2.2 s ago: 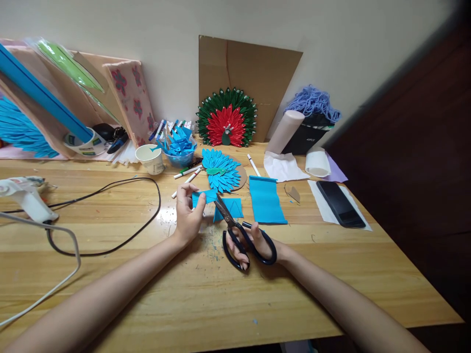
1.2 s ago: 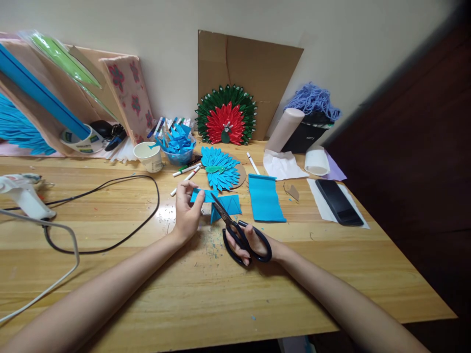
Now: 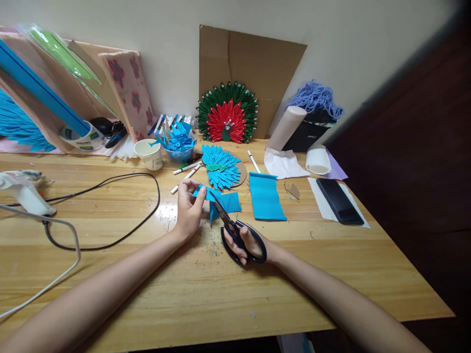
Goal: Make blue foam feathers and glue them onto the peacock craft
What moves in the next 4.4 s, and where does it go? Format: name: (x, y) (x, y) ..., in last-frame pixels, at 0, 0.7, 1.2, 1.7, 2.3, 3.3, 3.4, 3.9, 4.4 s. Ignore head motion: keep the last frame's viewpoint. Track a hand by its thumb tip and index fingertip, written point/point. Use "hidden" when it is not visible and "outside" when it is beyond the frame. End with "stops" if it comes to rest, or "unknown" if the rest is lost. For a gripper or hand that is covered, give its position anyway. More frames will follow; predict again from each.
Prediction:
black-handled scissors: (230, 226) (229, 225) (226, 223) (227, 224) (238, 215) (230, 219) stops
small blue foam strip: hidden (206, 194) (202, 193) (203, 193) (199, 191) (193, 184) stops
blue foam rectangle: (230, 203) (230, 203) (230, 203) (230, 203) (230, 203) (216, 183) stops
right hand: (246, 229)/(229, 245) (245, 225)/(228, 243) (240, 222)/(225, 241) (239, 222)/(224, 240) (261, 208)/(237, 232) (249, 208)/(216, 238) (249, 209)/(216, 236) (249, 211)/(221, 235) (250, 213)/(227, 236)

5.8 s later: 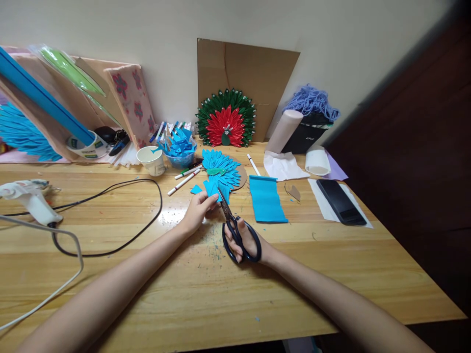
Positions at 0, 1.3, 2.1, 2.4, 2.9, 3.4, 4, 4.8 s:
blue foam rectangle: (217, 191) (216, 206) stops
small blue foam strip: hidden (210, 192) (204, 193) (204, 194) (207, 193) (209, 194) (207, 192) (196, 190)
left hand: (220, 195)/(213, 207) (214, 194)/(210, 206) (212, 192)/(207, 201) (212, 192)/(207, 201) (210, 190)/(208, 202) (214, 191)/(210, 205) (208, 188)/(204, 202) (193, 186)/(190, 198)
right hand: (242, 218)/(228, 237) (244, 219)/(230, 237) (252, 221)/(229, 248) (250, 222)/(230, 246) (249, 222)/(229, 245) (244, 221)/(228, 244) (238, 212)/(225, 237) (242, 215)/(228, 236)

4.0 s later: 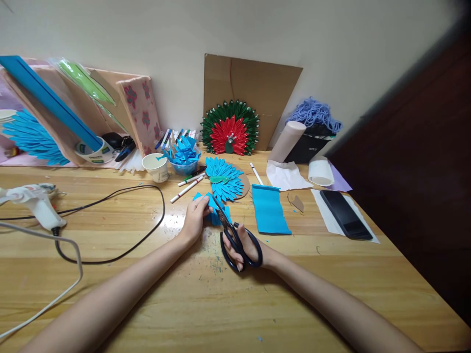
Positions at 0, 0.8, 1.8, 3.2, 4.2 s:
blue foam rectangle: (219, 216) (219, 216) (217, 213) (220, 201) (223, 200)
small blue foam strip: (210, 201) (199, 198) hidden hidden hidden
left hand: (212, 197)/(207, 211) (197, 195)/(194, 207) (213, 199)/(213, 196) (214, 191)/(210, 190) (224, 202)/(214, 194)
right hand: (242, 223)/(227, 248) (245, 227)/(230, 247) (258, 219)/(234, 246) (251, 234)/(230, 253) (248, 238)/(232, 254)

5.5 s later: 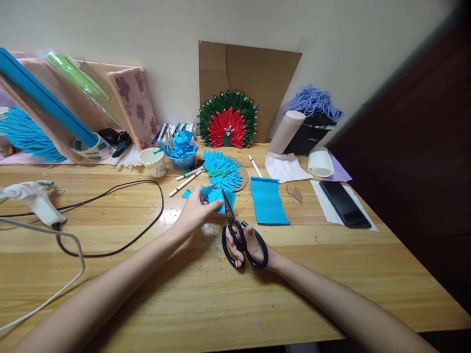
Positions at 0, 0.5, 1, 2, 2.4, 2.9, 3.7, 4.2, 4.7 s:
blue foam rectangle: (221, 200) (221, 201) (212, 189) (208, 188) (208, 189) (210, 200) (217, 201) (217, 201) (219, 188)
left hand: (224, 201)/(217, 191) (225, 201)/(217, 194) (215, 188)/(205, 181) (210, 185)/(195, 170) (211, 187)/(197, 171) (214, 189)/(202, 170) (204, 178)/(190, 170) (207, 183)/(207, 191) (218, 192)/(214, 206)

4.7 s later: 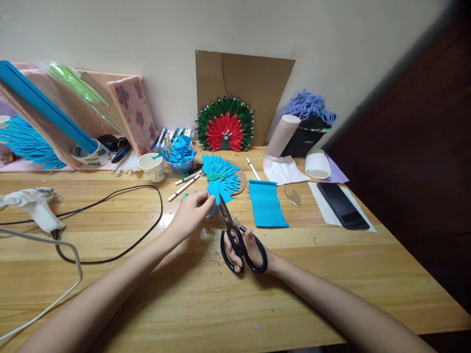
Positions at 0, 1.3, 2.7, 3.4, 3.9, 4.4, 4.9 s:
black-handled scissors: (231, 228) (231, 230) (256, 210) (249, 205) (240, 208) (232, 207) (229, 207)
blue foam rectangle: (218, 192) (221, 202) (220, 220) (220, 220) (219, 217) stops
left hand: (216, 197)/(213, 211) (219, 205)/(218, 215) (188, 199)/(188, 207) unknown
right hand: (251, 229)/(229, 249) (248, 233)/(228, 250) (251, 209)/(245, 224) (247, 204)/(241, 218) (226, 220)/(234, 215) (233, 219)/(232, 215) (231, 217)/(232, 217)

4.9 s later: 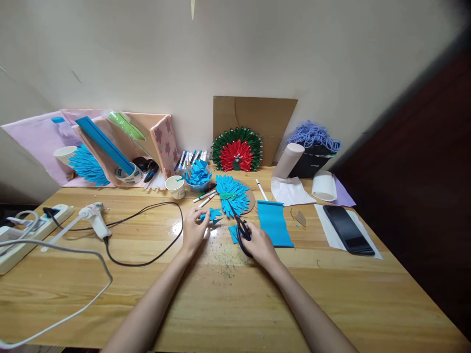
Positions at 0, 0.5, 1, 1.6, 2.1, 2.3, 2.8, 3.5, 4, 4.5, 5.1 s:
black-handled scissors: (240, 225) (239, 224) (237, 224) (239, 225) (265, 213) (260, 215) (254, 219) (226, 247) stops
blue foam rectangle: (234, 233) (235, 233) (234, 234) (234, 233) (245, 229) (241, 232) (208, 215) (208, 222) stops
left hand: (210, 212)/(211, 214) (203, 210)/(205, 209) (208, 211)/(206, 211) (190, 169)/(191, 169) (235, 221)/(238, 218) (244, 231)/(243, 223) (206, 211)/(204, 210) (207, 216)/(203, 210) (207, 216)/(204, 211) (205, 216)/(202, 211) (209, 216)/(205, 211)
right hand: (242, 234)/(242, 234) (242, 234)/(242, 234) (241, 235)/(242, 235) (241, 233)/(242, 234) (254, 217)/(260, 224) (251, 221)/(255, 231) (267, 218)/(244, 232) (239, 241)/(220, 266) (237, 243)/(220, 267) (230, 249)/(221, 264) (230, 246)/(221, 262)

